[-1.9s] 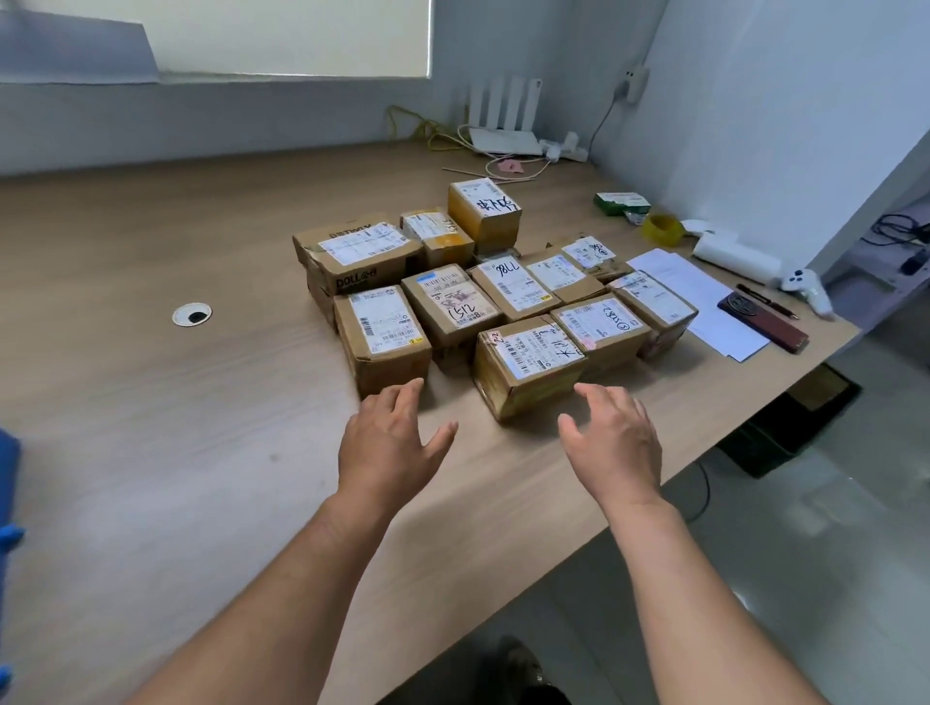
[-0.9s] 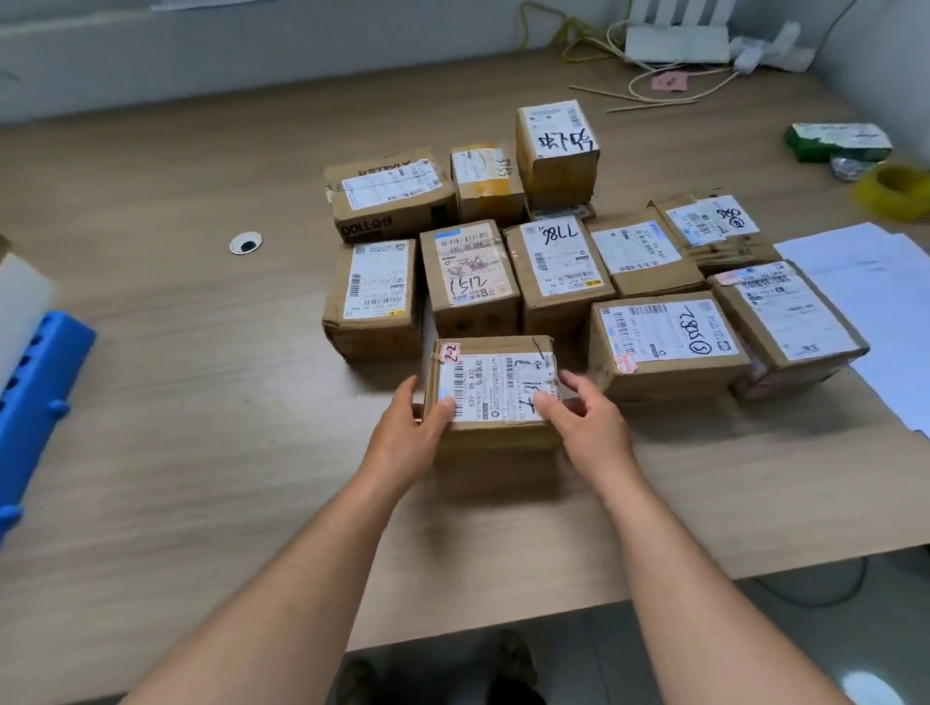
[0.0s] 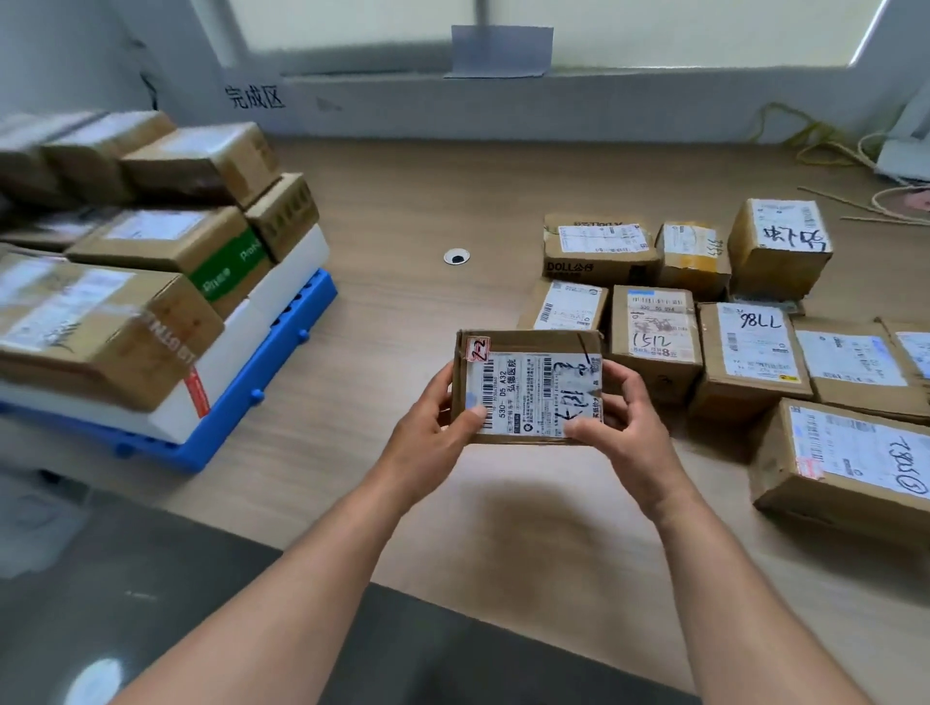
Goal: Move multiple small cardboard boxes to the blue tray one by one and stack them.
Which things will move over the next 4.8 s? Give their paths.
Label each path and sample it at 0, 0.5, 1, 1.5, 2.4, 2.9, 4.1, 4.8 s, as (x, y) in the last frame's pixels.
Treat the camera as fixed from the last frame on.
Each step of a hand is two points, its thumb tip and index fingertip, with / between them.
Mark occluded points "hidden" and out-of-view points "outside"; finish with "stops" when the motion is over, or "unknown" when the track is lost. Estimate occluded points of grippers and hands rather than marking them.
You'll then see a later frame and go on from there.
cardboard box with red 2-2 sticker: (529, 387) (351, 309) outside outside outside outside outside outside
left hand: (481, 406)/(479, 358) (227, 342)/(194, 277) outside outside outside outside outside outside
right hand: (563, 428)/(587, 362) (393, 348)/(405, 279) outside/(0, 231) outside outside/(11, 183) outside outside/(10, 184) (10, 327)/(42, 282)

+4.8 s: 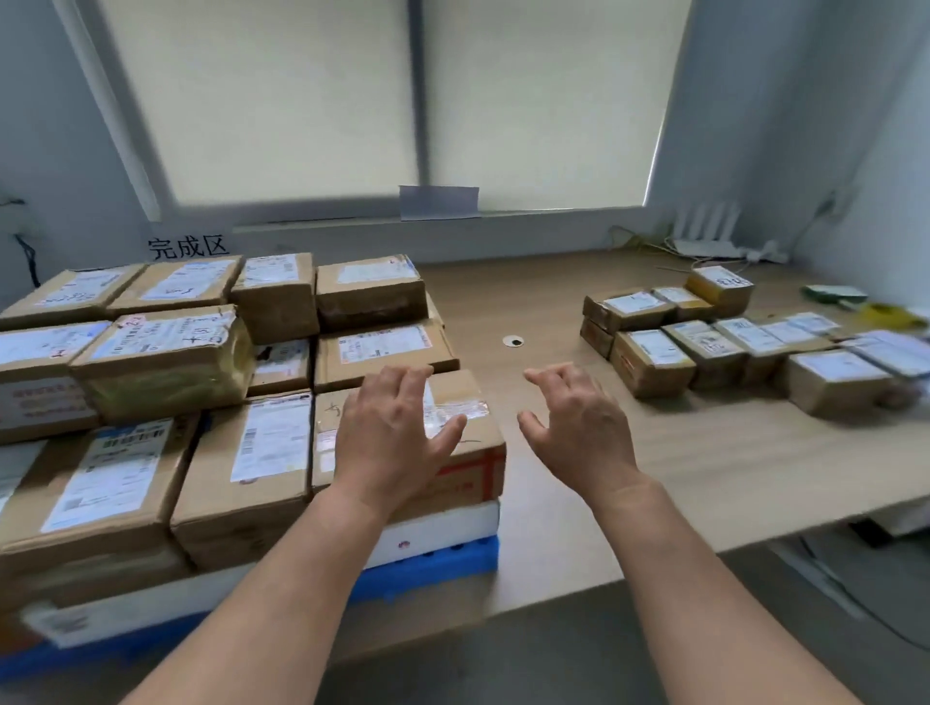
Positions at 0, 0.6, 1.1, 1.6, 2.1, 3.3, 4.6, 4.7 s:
cardboard box marked 2805: (836, 382) (836, 382) (836, 382) (836, 382) (836, 382) (858, 381) (748, 350) (736, 352)
left hand: (460, 416)/(425, 370) (758, 487)/(706, 427) (893, 472)/(843, 423) (889, 396)/(849, 368) (865, 376)/(822, 357) (852, 393)/(822, 371) (692, 408)/(644, 388) (668, 415)/(620, 395)
right hand: (522, 406)/(524, 366) (824, 492)/(822, 444) outside outside (917, 379)/(913, 359) (893, 390)/(872, 371) (781, 363)/(743, 323) (778, 359)/(720, 322)

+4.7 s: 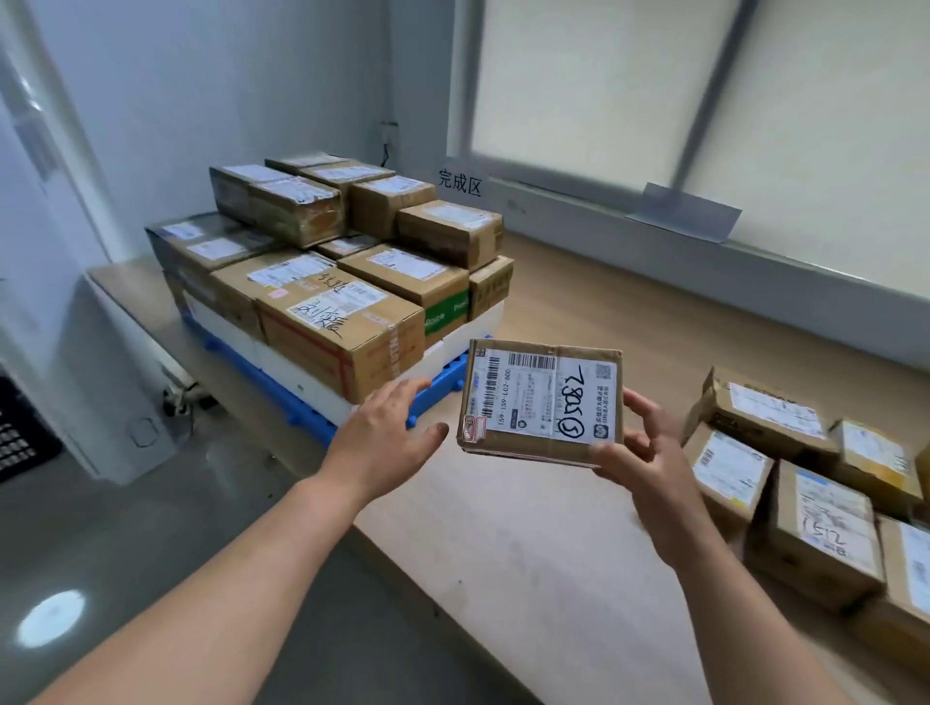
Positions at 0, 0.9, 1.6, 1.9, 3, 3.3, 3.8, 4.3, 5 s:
cardboard box marked 2805: (542, 403) (437, 276) (423, 266) (411, 263) (432, 274) (423, 270) (400, 250) (400, 250) hidden
left hand: (448, 417)/(431, 371) (347, 274)/(334, 233) (307, 230)/(304, 192) (302, 221)/(304, 174) (312, 208)/(319, 191) (321, 200)/(328, 177) (378, 297)/(399, 286) (525, 490)/(544, 445) outside
right hand: (591, 451)/(608, 385) (433, 261)/(458, 239) (384, 227)/(411, 224) (355, 213)/(390, 218) (358, 241)/(400, 216) (369, 241)/(404, 210) (441, 321)/(465, 301) (581, 527)/(629, 502) outside

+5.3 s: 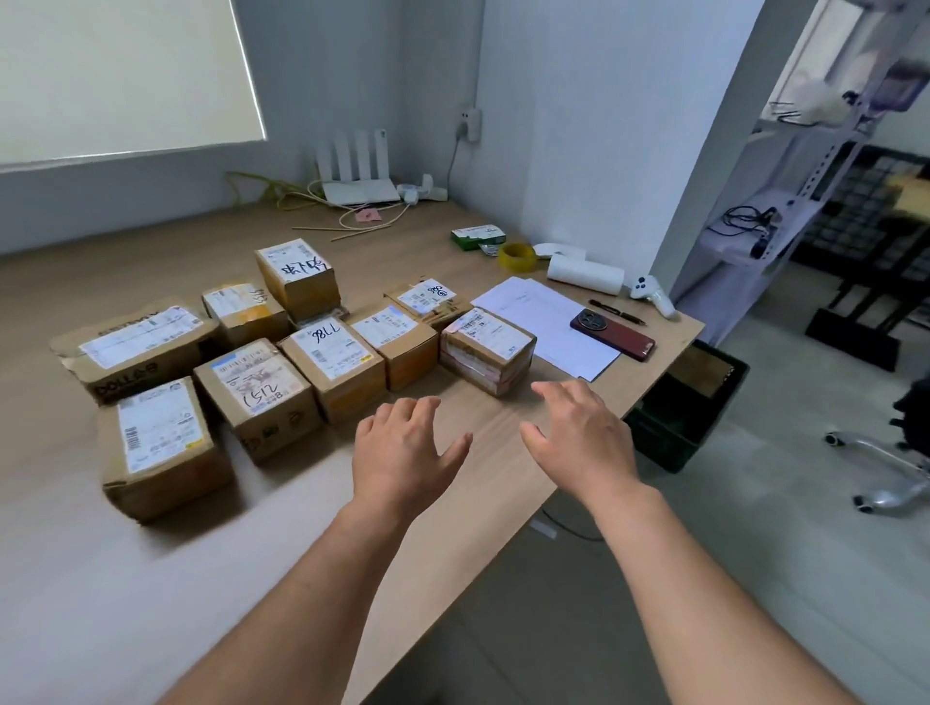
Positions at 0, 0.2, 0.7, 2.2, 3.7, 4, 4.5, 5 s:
cardboard box with red-and-white tape: (488, 350) (488, 350) (488, 350) (488, 344) outside outside hidden hidden
left hand: (471, 425)/(437, 388) (471, 386)/(441, 360) (468, 365)/(433, 349) (494, 373)/(452, 337) unknown
right hand: (526, 413)/(533, 374) (521, 379)/(527, 346) (512, 350)/(514, 322) (525, 361)/(501, 324) outside outside unknown

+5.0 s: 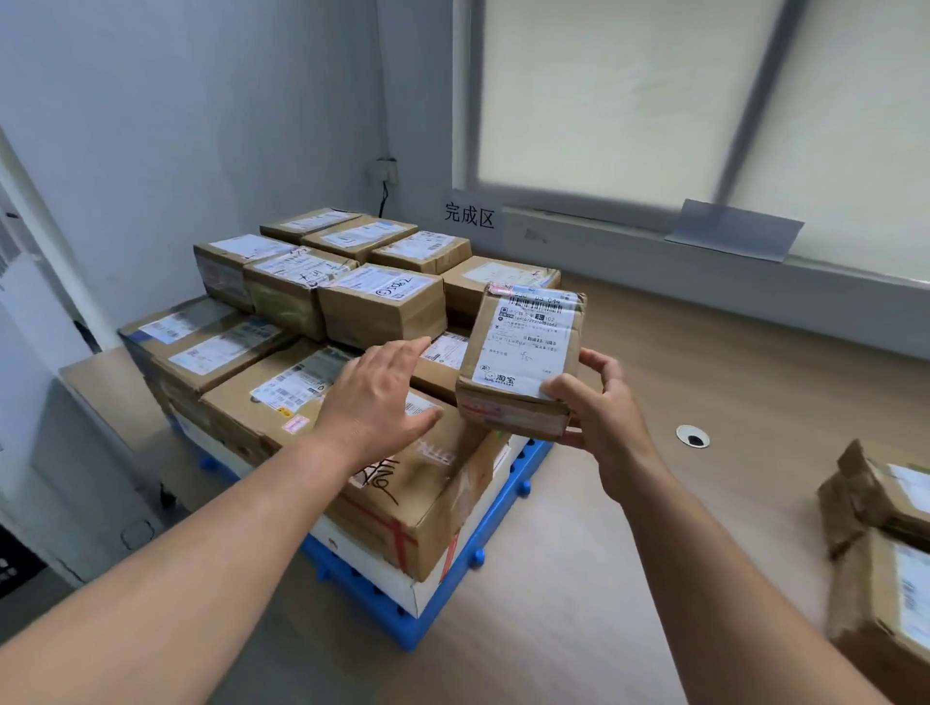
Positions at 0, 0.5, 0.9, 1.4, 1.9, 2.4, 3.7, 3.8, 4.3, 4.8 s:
cardboard box with red-and-white tape: (523, 359) (478, 329) (467, 331) stops
cardboard box with yellow-cornered white label: (883, 611) (883, 611) (883, 611) (883, 611) (883, 611) (883, 611) (883, 611) (883, 611) (919, 620) (918, 628)
left hand: (445, 402)/(428, 327) (414, 350)/(406, 270) (416, 338)/(417, 281) (412, 334)/(415, 284) (412, 335)/(408, 277) (526, 409)/(527, 357) (928, 691)/(883, 601) (928, 673)/(880, 588) (904, 608)/(864, 559) (876, 642)/(909, 584)
right hand: (541, 387)/(571, 350) (480, 335)/(512, 324) (436, 362)/(509, 319) (458, 366)/(509, 315) (489, 394)/(536, 347) (636, 466)/(664, 414) outside outside outside outside

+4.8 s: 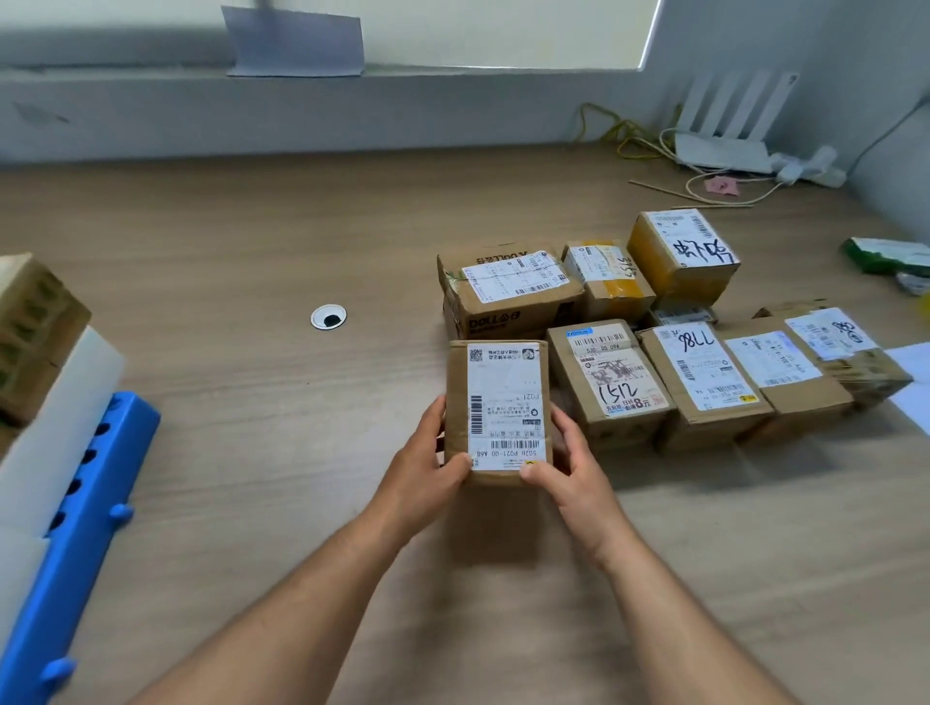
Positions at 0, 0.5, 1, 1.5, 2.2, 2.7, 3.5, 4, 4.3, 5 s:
cardboard box with yellow-cornered white label: (498, 410) (439, 543) outside hidden hidden hidden hidden hidden hidden hidden
left hand: (465, 455)/(469, 390) (386, 638)/(360, 532) outside unknown
right hand: (517, 472)/(541, 403) (494, 680)/(508, 531) outside unknown

